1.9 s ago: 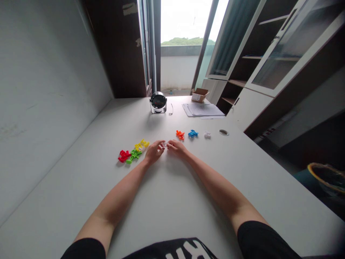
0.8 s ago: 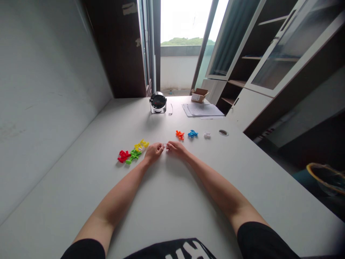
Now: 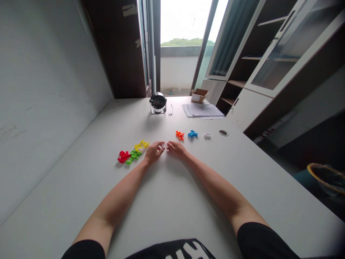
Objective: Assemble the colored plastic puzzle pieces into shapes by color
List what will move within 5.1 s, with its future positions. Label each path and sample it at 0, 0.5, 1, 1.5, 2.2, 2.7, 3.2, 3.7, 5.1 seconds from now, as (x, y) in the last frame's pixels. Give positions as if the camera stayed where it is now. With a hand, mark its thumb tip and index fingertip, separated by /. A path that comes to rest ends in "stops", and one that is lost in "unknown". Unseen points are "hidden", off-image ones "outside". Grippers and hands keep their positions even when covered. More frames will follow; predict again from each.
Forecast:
left hand: (164, 148)/(165, 144) (163, 146)/(163, 149) (164, 147)/(164, 144) (164, 148)/(165, 142) (163, 146)/(163, 149) (162, 145)/(160, 151) (163, 146)/(164, 148) stops
right hand: (168, 144)/(169, 149) (166, 149)/(165, 146) (166, 148)/(166, 147) (166, 146)/(168, 149) (167, 147)/(164, 145) (165, 148)/(163, 144) (166, 146)/(166, 146) (167, 145)/(165, 145) (171, 143)/(169, 139)

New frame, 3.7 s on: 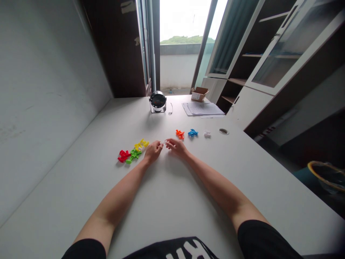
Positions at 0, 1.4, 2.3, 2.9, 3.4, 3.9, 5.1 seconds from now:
white plastic puzzle pieces: (164, 143) (167, 139) (208, 134) (207, 134) (204, 134) (203, 134) (208, 136)
white plastic puzzle pieces: (141, 148) (141, 148) (141, 148) (140, 149) (140, 150) hidden (159, 147)
left hand: (162, 145)/(162, 147) (162, 143)/(163, 147) (163, 146)/(164, 147) (158, 146)/(158, 147) (158, 146)/(158, 147) (154, 143)/(155, 145) (156, 147)/(161, 145)
right hand: (167, 144)/(166, 144) (171, 142)/(170, 138) (208, 136)/(211, 135) (208, 133)/(209, 131) (204, 132)/(203, 132) (203, 132)/(202, 132) (175, 137)/(173, 138)

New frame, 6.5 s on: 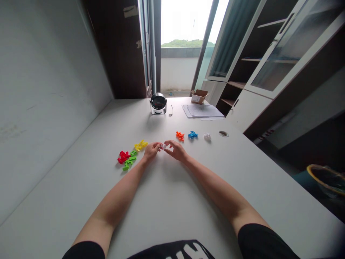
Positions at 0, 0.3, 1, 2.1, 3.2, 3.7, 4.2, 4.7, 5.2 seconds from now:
right hand: (165, 150)/(164, 144) (165, 147)/(165, 142) (168, 143)/(168, 149) (166, 147)/(169, 150) (167, 147)/(165, 142) stops

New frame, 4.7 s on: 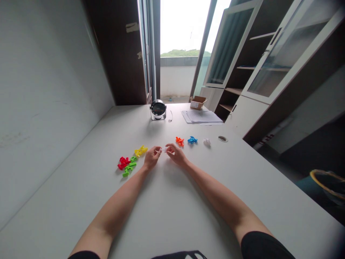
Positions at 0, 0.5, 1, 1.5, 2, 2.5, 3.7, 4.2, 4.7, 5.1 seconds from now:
right hand: (167, 152)/(166, 147) (167, 152)/(165, 149) (165, 155)/(163, 147) (165, 155)/(164, 149) (165, 153)/(165, 151) (166, 153)/(164, 150) (166, 155)/(163, 153) (165, 154)/(168, 156) (166, 154)/(165, 147) (166, 155)/(163, 148)

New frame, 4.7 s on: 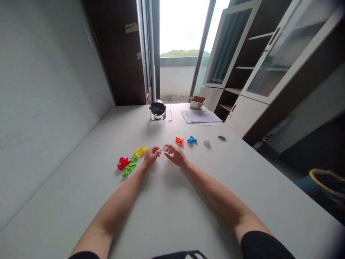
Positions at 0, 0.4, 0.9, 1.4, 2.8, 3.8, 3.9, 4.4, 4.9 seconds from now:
white plastic puzzle pieces: (163, 150) (163, 150) (163, 152) (164, 151) (212, 146) stops
left hand: (160, 150)/(161, 151) (160, 151)/(161, 153) (160, 151)/(161, 153) (161, 151)/(161, 153) (161, 154)/(163, 155) (150, 151)/(148, 144) stops
right hand: (166, 154)/(164, 147) (165, 155)/(163, 148) (165, 157)/(164, 150) (166, 156)/(165, 149) (211, 143)/(214, 144) (198, 137)/(196, 136) (194, 138)/(192, 136) (170, 149)/(168, 150) (171, 153)/(169, 154)

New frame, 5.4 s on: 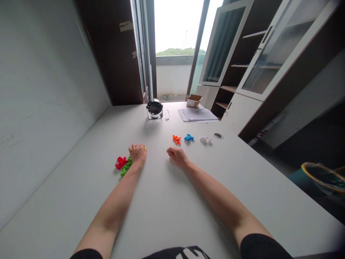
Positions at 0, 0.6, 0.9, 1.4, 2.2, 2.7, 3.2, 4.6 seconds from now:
yellow plastic puzzle pieces: hidden (146, 145) (147, 145) (156, 149) (164, 150) stops
left hand: (145, 148)/(145, 148) (147, 148)/(149, 146) (148, 149)/(150, 146) (158, 149)/(156, 147) (162, 151)/(162, 148) (163, 152)/(164, 148) (163, 151)/(164, 150) (164, 152)/(165, 152)

